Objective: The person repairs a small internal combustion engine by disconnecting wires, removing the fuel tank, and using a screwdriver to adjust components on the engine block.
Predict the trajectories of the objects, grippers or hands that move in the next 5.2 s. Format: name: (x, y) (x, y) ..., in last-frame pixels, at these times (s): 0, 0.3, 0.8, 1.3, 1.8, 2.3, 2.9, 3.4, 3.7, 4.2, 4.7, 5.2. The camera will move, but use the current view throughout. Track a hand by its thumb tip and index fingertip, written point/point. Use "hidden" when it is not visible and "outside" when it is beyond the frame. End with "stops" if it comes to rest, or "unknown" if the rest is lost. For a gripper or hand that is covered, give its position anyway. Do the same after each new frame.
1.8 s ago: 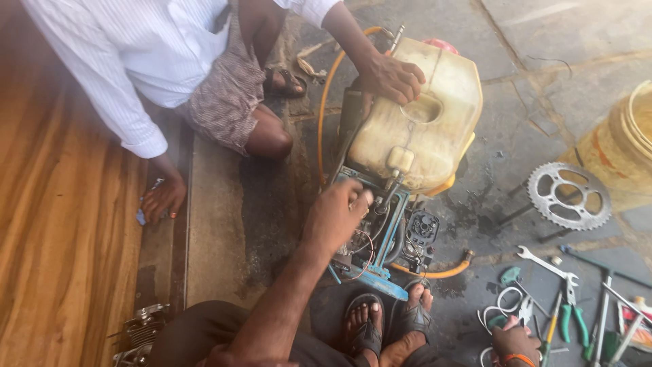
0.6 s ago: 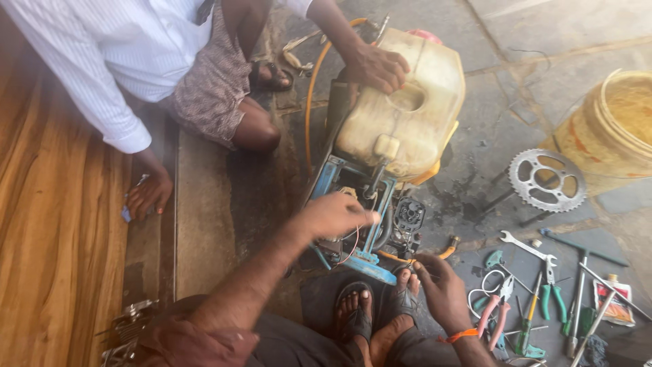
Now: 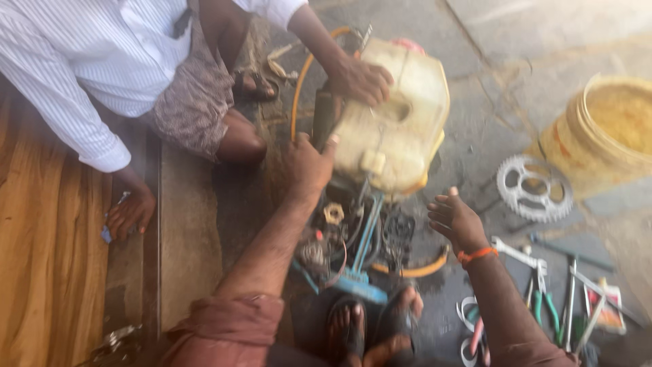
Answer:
backpack power sprayer with cream tank: (379, 153) (389, 161) (396, 140) (418, 110) (392, 149) (373, 135) (365, 135) stops
left hand: (338, 135)/(308, 132) (374, 132)/(335, 124) (381, 118)/(351, 121) (351, 122)/(346, 116) (283, 153)/(308, 151) (279, 146)/(298, 145) (345, 213)/(345, 211) (351, 201)/(338, 202) stops
right hand: (453, 194)/(437, 203) (404, 189)/(404, 175) (404, 154)/(405, 141) (467, 149)/(468, 141) (450, 200)/(455, 200) (428, 139)/(438, 159) (390, 238)/(394, 228) (360, 241)/(357, 224) (358, 241)/(363, 226) (363, 241)/(360, 221) (361, 242)/(360, 225) (377, 233)/(368, 229)

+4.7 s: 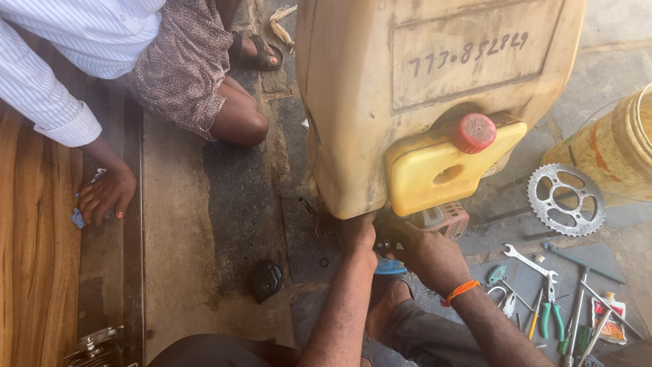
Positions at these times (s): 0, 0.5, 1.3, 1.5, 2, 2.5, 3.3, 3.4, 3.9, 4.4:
left hand: (376, 204)/(356, 200) (375, 206)/(359, 199) (367, 197)/(363, 194) (366, 195)/(367, 192) (325, 217)/(330, 219) (320, 217)/(320, 226) (351, 224)/(339, 208) (365, 236)/(345, 218) (373, 238)/(357, 222) (392, 220)/(381, 204)
right hand: (392, 253)/(391, 232) (408, 242)/(397, 236) (400, 250)/(401, 242) (404, 289)/(410, 274) (436, 332)/(438, 322) (437, 339)/(437, 327) (436, 349)/(434, 325) (436, 348)/(434, 330) (432, 342)/(443, 338) (432, 344)/(449, 342)

